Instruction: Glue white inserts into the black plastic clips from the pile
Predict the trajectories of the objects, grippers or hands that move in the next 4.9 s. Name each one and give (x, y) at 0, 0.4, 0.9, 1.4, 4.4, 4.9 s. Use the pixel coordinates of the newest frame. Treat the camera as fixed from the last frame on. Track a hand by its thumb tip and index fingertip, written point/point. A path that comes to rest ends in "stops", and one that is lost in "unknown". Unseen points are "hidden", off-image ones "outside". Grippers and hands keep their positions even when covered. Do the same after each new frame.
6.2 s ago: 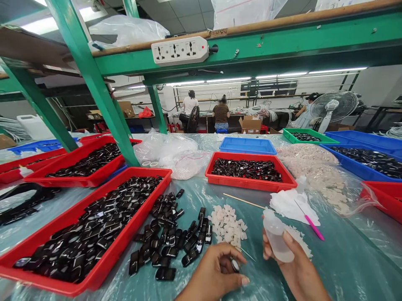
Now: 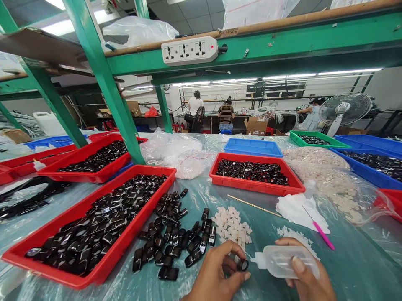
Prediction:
translucent glue bottle: (286, 262) (285, 244) (271, 236) (266, 235) stops
left hand: (246, 276)/(245, 263) (244, 276)/(246, 263) (246, 278)/(252, 270) (246, 280)/(253, 275) unknown
right hand: (294, 249)/(279, 243) (290, 242)/(277, 230) (267, 241)/(269, 226) (300, 225)/(296, 218) (324, 4)/outside (320, 155)/(319, 148)

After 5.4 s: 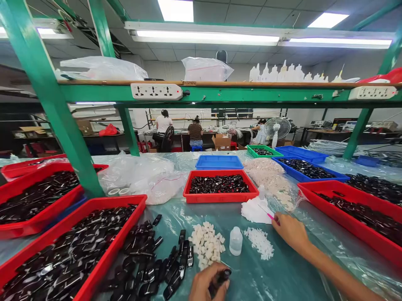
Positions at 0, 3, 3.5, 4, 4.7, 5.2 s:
black plastic clip: (221, 278) hidden hidden (230, 289) outside outside
pink-handled needle tool: (273, 218) hidden hidden (288, 248) (264, 228) (264, 228)

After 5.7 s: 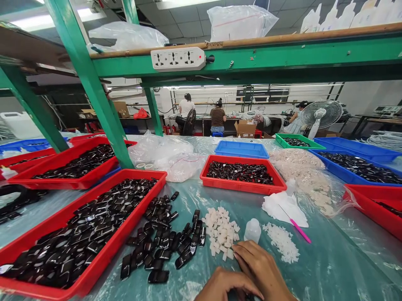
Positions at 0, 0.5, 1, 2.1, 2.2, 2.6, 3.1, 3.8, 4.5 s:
black plastic clip: (240, 294) (240, 269) (237, 263) (238, 266) (238, 266) (231, 256) (232, 253) (239, 264) (239, 269)
left hand: outside/(268, 300) (246, 277)/(246, 271) (243, 270)/(243, 267) (245, 270)/(252, 287) (244, 269)/(252, 284) (236, 250)/(243, 262) (225, 235)/(237, 251) (245, 268)/(251, 270) (244, 274)/(249, 262)
right hand: (239, 249)/(230, 250) (247, 252)/(236, 246) (249, 263)/(240, 255) unknown

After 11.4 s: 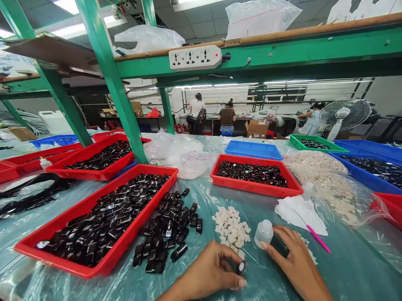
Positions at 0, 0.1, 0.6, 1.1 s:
translucent glue bottle: (264, 234) (266, 235) (288, 242) (285, 251)
left hand: (252, 287)/(247, 271) (255, 297)/(243, 273) (253, 280)/(251, 266) (257, 290)/(253, 283)
right hand: (264, 241)/(265, 232) (265, 241)/(266, 230) (296, 238)/(282, 235) (287, 240)/(285, 244)

